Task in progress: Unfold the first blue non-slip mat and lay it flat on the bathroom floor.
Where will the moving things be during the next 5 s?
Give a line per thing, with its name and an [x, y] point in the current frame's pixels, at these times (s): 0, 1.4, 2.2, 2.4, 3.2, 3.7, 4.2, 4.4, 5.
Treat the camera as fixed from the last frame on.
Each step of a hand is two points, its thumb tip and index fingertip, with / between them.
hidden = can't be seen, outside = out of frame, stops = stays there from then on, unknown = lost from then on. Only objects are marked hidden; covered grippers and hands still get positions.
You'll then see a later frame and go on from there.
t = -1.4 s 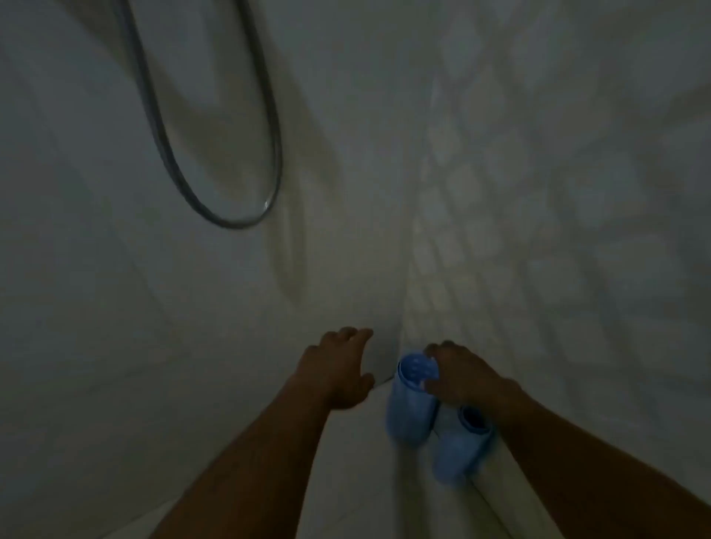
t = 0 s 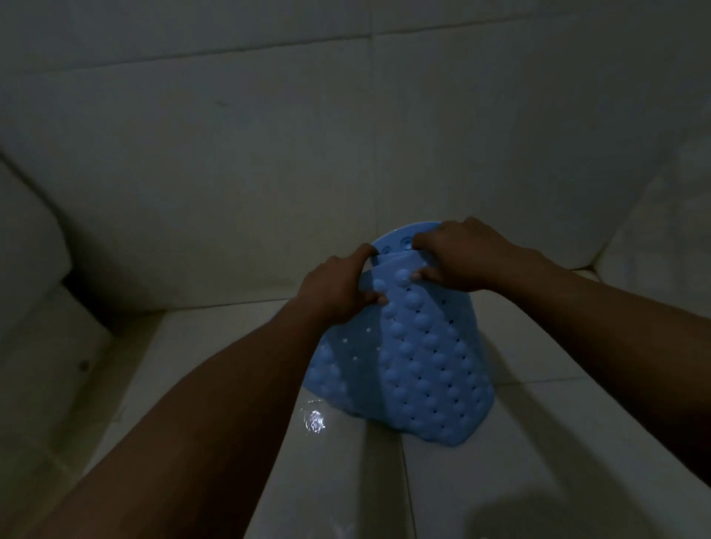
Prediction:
blue non-slip bath mat: [402, 345] [431, 471] [429, 482] [425, 484] [427, 465] [436, 466] [439, 464] [449, 460] [447, 458]
left hand: [390, 300]/[374, 253] [396, 433]/[365, 398] [405, 478]/[386, 429] [385, 477]/[363, 426] [406, 492]/[367, 418] [402, 492]/[363, 420] [408, 491]/[374, 432] stops
right hand: [410, 272]/[416, 250] [441, 370]/[478, 360] [483, 392]/[493, 406] [470, 400]/[495, 398] [487, 391]/[525, 385] [513, 389]/[558, 373] [523, 404]/[556, 383] [527, 410]/[557, 377] [488, 458]/[498, 414]

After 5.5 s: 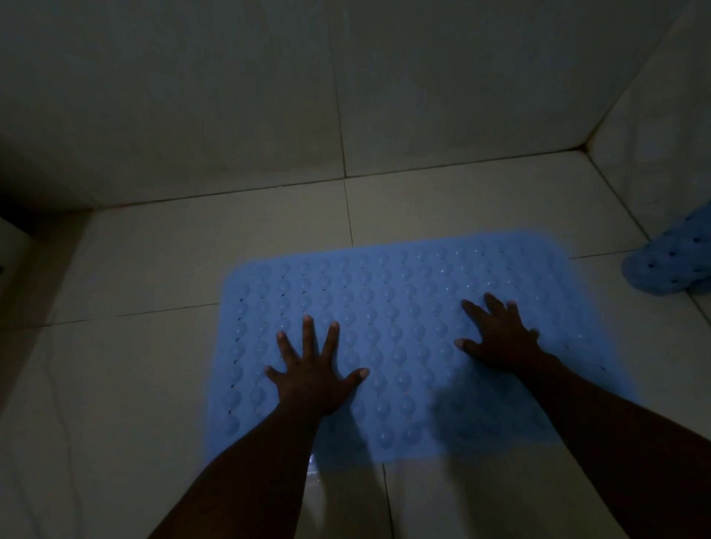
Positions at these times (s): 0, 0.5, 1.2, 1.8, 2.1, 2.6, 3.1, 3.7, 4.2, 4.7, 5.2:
left hand: [369, 371]/[333, 323] [368, 370]/[332, 323] [448, 291]/[427, 251] [458, 291]/[440, 265] [456, 290]/[442, 264] [444, 300]/[434, 265] [296, 300]/[284, 273] [296, 304]/[280, 271] [296, 301]/[280, 271] [297, 374]/[276, 332] [285, 412]/[273, 361]
right hand: [453, 340]/[465, 298] [453, 339]/[465, 297] [491, 273]/[506, 251] [487, 270]/[504, 243] [487, 270]/[502, 243] [481, 271]/[495, 246] [324, 293]/[330, 264] [321, 286]/[329, 261] [317, 290]/[326, 262] [324, 373]/[334, 329] [324, 402]/[333, 350]

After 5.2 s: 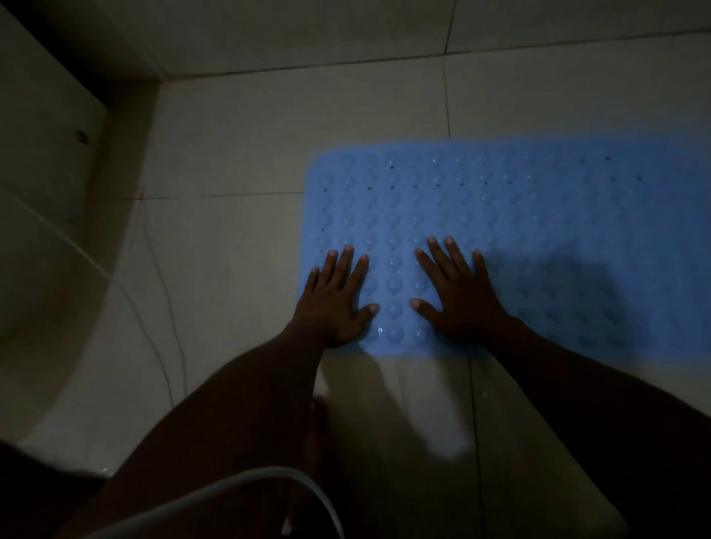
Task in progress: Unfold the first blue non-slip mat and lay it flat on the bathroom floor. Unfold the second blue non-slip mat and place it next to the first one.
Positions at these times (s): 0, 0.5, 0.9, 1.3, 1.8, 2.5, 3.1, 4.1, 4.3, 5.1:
blue non-slip bath mat: outside outside outside outside outside outside outside outside outside [699, 20]
left hand: [375, 303]/[362, 255] [377, 301]/[364, 251] [384, 299]/[368, 246] [496, 287]/[484, 236] [588, 301]/[596, 260] [585, 301]/[596, 256] [603, 286]/[608, 236] outside outside outside
right hand: [414, 298]/[423, 251] [408, 301]/[422, 250] [423, 300]/[442, 252] [567, 286]/[595, 254] [643, 279]/[687, 259] [638, 276]/[688, 255] [665, 267]/outside outside outside outside

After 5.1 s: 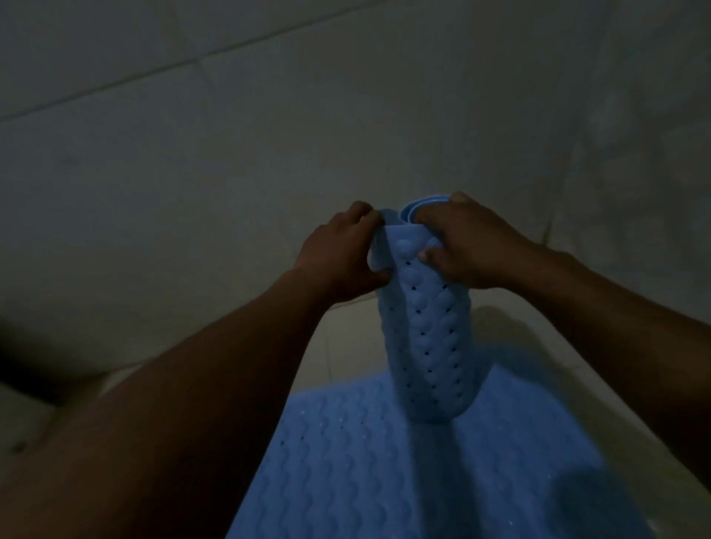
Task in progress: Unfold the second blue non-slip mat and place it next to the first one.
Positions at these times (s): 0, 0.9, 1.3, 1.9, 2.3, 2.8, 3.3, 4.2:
blue non-slip bath mat: [428, 311] [345, 439] [326, 537] outside outside outside outside outside
left hand: [389, 276]/[379, 228] [349, 380]/[335, 353] [320, 452]/[314, 426] outside outside outside outside outside
right hand: [421, 244]/[410, 209] [396, 360]/[391, 324] [373, 439]/[366, 403] outside/[369, 532] outside outside outside outside

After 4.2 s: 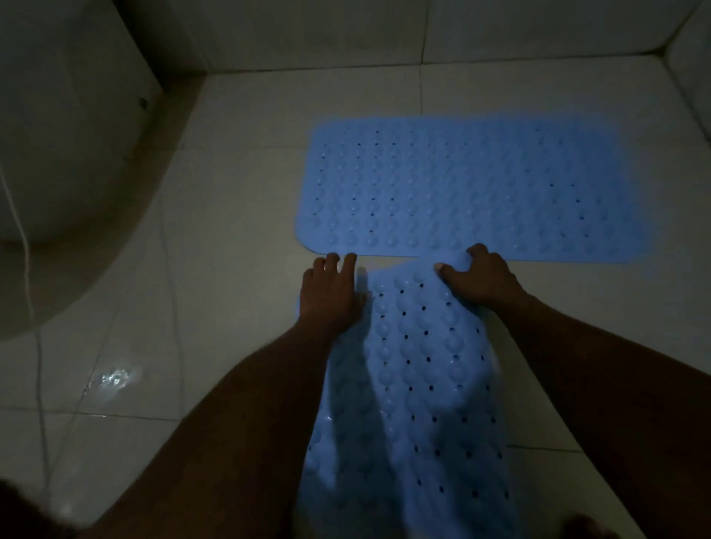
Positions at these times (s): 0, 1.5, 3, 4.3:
blue non-slip bath mat: [411, 395] [429, 383] [456, 382] [462, 376]
left hand: [367, 295]/[349, 258] [413, 342]/[393, 285] [456, 365]/[439, 294] [448, 349]/[432, 285]
right hand: [434, 267]/[469, 253] [475, 267]/[521, 275] [562, 275]/[587, 292] [601, 287]/[661, 282]

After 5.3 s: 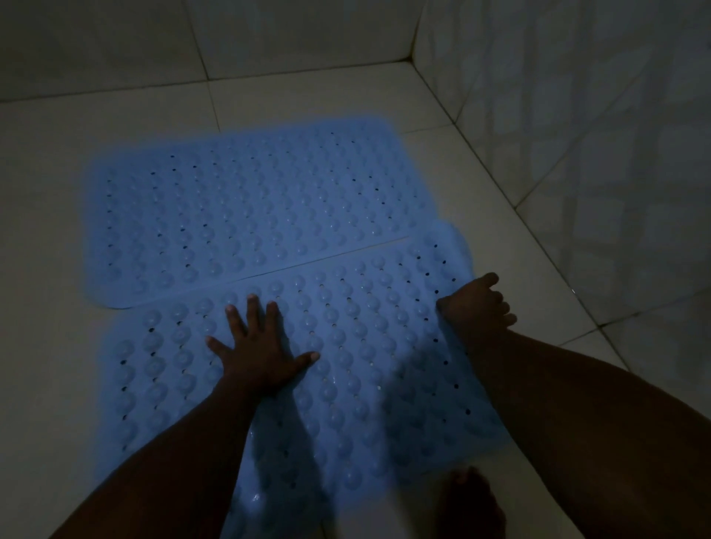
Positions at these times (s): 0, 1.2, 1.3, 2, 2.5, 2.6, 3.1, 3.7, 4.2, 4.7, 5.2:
left hand: [321, 354]/[269, 302] [296, 362]/[262, 308] [295, 362]/[262, 307] [292, 353]/[251, 307] [292, 336]/[250, 307] [292, 337]/[250, 307] [324, 315]/[294, 282] [383, 287]/[372, 256] [379, 289]/[370, 260] [360, 297]/[353, 267] [173, 365]/[152, 330]
right hand: [444, 308]/[487, 288] [364, 317]/[400, 286] [365, 316]/[400, 286] [362, 320]/[398, 287] [363, 320]/[393, 286] [362, 320]/[392, 288] [382, 299]/[404, 275] [406, 272]/[412, 252] [406, 271]/[414, 252] [393, 273]/[405, 255] [214, 347]/[218, 311]

